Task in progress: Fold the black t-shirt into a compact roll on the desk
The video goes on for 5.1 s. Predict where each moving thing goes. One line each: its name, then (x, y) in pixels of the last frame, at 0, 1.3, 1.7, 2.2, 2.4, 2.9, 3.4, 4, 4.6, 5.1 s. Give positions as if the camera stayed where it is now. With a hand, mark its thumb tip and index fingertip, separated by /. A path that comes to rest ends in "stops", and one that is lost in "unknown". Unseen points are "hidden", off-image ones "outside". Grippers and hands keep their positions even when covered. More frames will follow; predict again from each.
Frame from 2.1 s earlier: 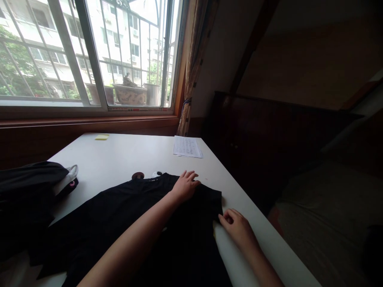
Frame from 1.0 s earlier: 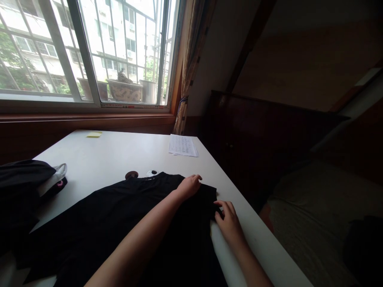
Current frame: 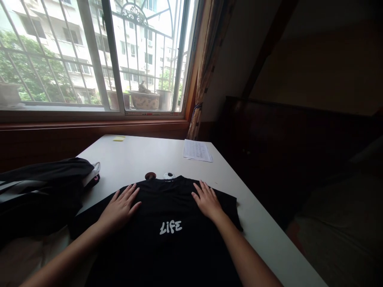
left hand: (140, 203)/(140, 189) (110, 191)/(108, 194) (105, 193)/(107, 195) (94, 234)/(93, 219) (96, 233)/(95, 213) (93, 229)/(94, 209) (83, 244)/(95, 234) (83, 246)/(84, 251) (122, 190)/(123, 183) (129, 181)/(129, 180)
right hand: (193, 194)/(195, 184) (211, 189)/(214, 180) (206, 186)/(206, 177) (130, 213)/(125, 202) (125, 215)/(121, 203) (124, 216)/(121, 204) (119, 220)/(117, 207) (104, 215)/(101, 203) (189, 179)/(185, 175) (191, 176)/(192, 177)

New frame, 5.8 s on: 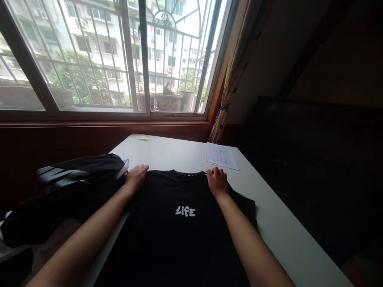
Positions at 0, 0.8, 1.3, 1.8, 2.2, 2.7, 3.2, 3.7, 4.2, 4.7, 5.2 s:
black t-shirt with white lettering: (181, 230) (181, 232) (180, 234) (178, 236) (178, 237) (179, 239) (179, 242) (179, 238) (179, 235) (179, 232) (177, 232)
left hand: (146, 172)/(149, 171) (172, 184)/(170, 174) (159, 180)/(158, 172) (148, 181)/(147, 172) unknown
right hand: (208, 175)/(206, 173) (211, 193)/(213, 185) (222, 193)/(224, 185) (229, 196)/(231, 188) (237, 202)/(239, 193) (240, 203)/(243, 195) (240, 203)/(243, 194) unknown

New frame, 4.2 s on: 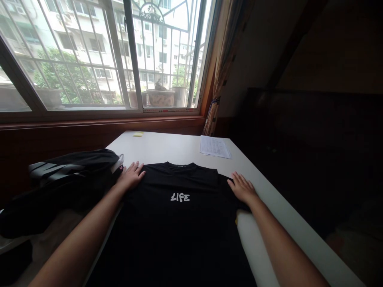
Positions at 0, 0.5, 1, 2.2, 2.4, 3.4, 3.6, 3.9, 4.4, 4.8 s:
black t-shirt with white lettering: (177, 222) (177, 219) (175, 218) (179, 220) (179, 220) (190, 221) stops

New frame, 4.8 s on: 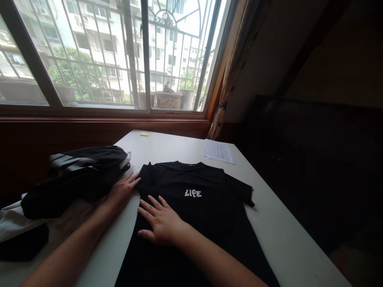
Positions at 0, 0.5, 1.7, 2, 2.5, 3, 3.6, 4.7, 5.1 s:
left hand: (132, 186)/(142, 180) (131, 185)/(138, 177) (167, 216)/(172, 197) (165, 214)/(172, 198) (144, 190)/(145, 189) (146, 193)/(148, 186) (160, 210)/(168, 199) (157, 192)/(163, 181) (157, 190)/(162, 179)
right hand: (138, 237)/(137, 209) (140, 255)/(137, 222) (234, 212)/(235, 198) (242, 210)/(241, 198) (246, 210)/(247, 214) (250, 211)/(248, 213) (244, 211)/(236, 205) (236, 202)/(231, 192) (235, 202)/(230, 191)

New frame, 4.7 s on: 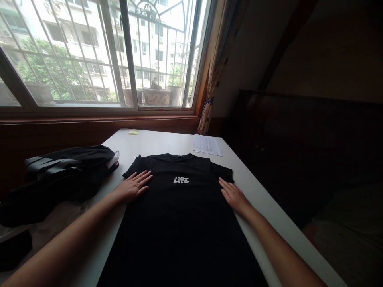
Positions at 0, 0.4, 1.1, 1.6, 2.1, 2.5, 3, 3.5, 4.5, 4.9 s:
left hand: (147, 188)/(153, 177) (148, 186)/(152, 175) (145, 178)/(150, 169) (143, 172)/(147, 164) (130, 205)/(133, 188) (119, 234)/(121, 209) (101, 259)/(107, 228) (127, 277)/(140, 267) outside outside
right hand: (223, 190)/(218, 181) (222, 190)/(218, 181) (217, 184)/(214, 176) (215, 180)/(211, 172) (223, 199)/(224, 198) (229, 213)/(228, 210) (234, 224)/(233, 226) (236, 238)/(233, 243) (239, 244)/(235, 248) outside

